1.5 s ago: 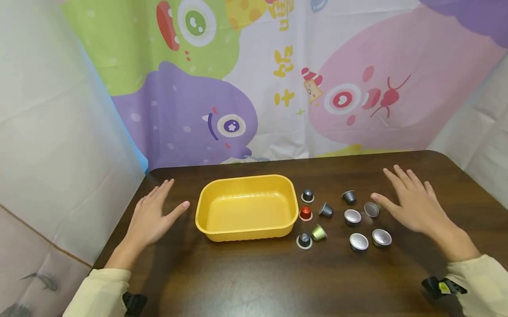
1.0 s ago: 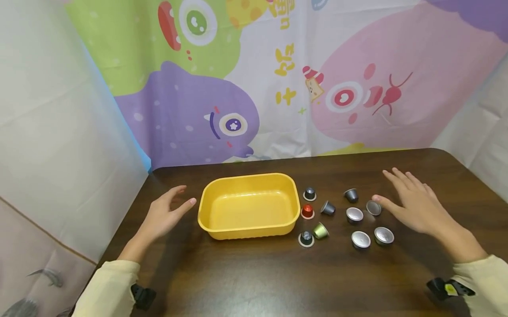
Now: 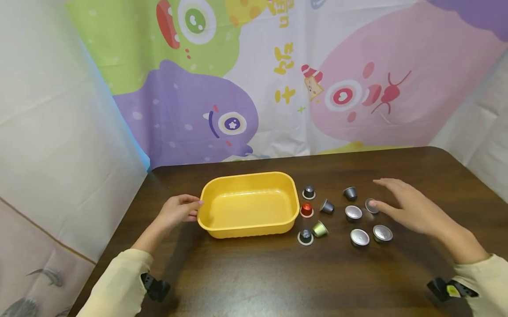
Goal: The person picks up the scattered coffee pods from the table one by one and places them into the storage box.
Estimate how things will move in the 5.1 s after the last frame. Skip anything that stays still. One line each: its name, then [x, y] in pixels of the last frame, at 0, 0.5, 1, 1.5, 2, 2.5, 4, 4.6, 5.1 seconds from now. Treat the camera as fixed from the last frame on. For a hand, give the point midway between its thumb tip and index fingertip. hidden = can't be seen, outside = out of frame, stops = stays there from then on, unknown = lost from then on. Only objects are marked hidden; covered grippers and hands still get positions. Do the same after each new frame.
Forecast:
yellow plastic storage box: [248, 205] [248, 205] [249, 212] [248, 220] [248, 224] stops
left hand: [202, 200] [202, 203] [202, 208] [200, 215] [199, 221] [197, 223] [199, 221] stops
right hand: [363, 191] [356, 200] [352, 202] [349, 204] [347, 208] [347, 213] [361, 229] stops

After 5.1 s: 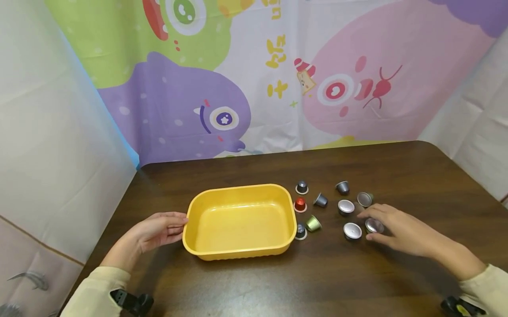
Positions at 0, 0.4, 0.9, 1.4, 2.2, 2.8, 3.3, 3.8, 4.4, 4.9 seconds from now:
silver-topped coffee pod: [374, 226] [374, 226] [373, 226] [371, 226] [367, 221] [355, 211] [347, 207] [339, 205] [329, 200] [320, 196]
right hand: [353, 224] [354, 225] [357, 225] [357, 224] [352, 218] [338, 209] [334, 205] [327, 202] [316, 197] [309, 193]

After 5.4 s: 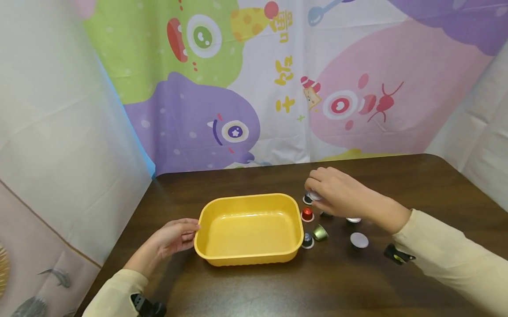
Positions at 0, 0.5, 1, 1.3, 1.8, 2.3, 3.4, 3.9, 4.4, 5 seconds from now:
silver-topped coffee pod: [314, 195] [296, 191] [279, 193] [270, 195] [253, 200] [238, 206] [221, 219] [219, 221] stops
right hand: [306, 195] [289, 192] [272, 194] [264, 195] [249, 200] [236, 206] [220, 216] stops

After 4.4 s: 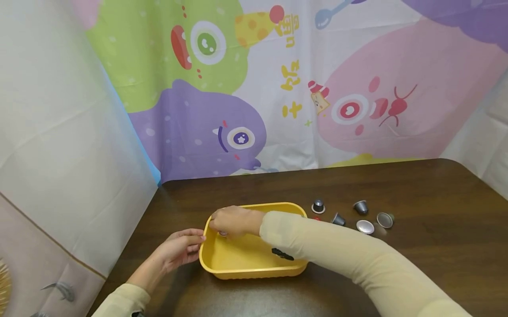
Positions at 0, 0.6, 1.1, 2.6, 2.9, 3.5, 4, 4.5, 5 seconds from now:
right hand: [221, 230] [224, 228] [226, 229] [257, 220] [268, 221] [297, 222] [312, 227] [332, 235] [345, 244]

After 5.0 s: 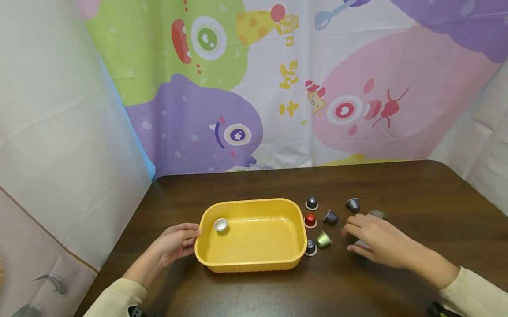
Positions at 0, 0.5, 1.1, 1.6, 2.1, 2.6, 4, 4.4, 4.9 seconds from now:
silver-topped coffee pod: [363, 247] [363, 247] [364, 249] [362, 249] [357, 245] [349, 241] [326, 224] [321, 223] [315, 219]
right hand: [338, 239] [345, 246] [348, 248] [346, 246] [341, 242] [335, 239] [314, 222] [308, 220] [302, 218]

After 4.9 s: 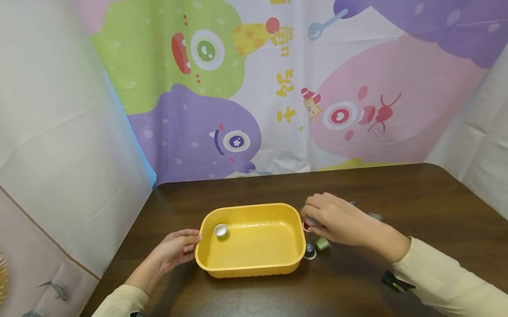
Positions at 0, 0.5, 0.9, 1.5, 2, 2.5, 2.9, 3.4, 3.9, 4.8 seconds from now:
silver-topped coffee pod: [311, 221] [297, 216] [284, 215] [272, 210] [260, 207] [253, 204] [245, 206] [237, 214] [234, 222] [233, 229]
right hand: [300, 221] [289, 215] [276, 216] [265, 211] [254, 209] [247, 205] [241, 205] [236, 213] [232, 219] [233, 225]

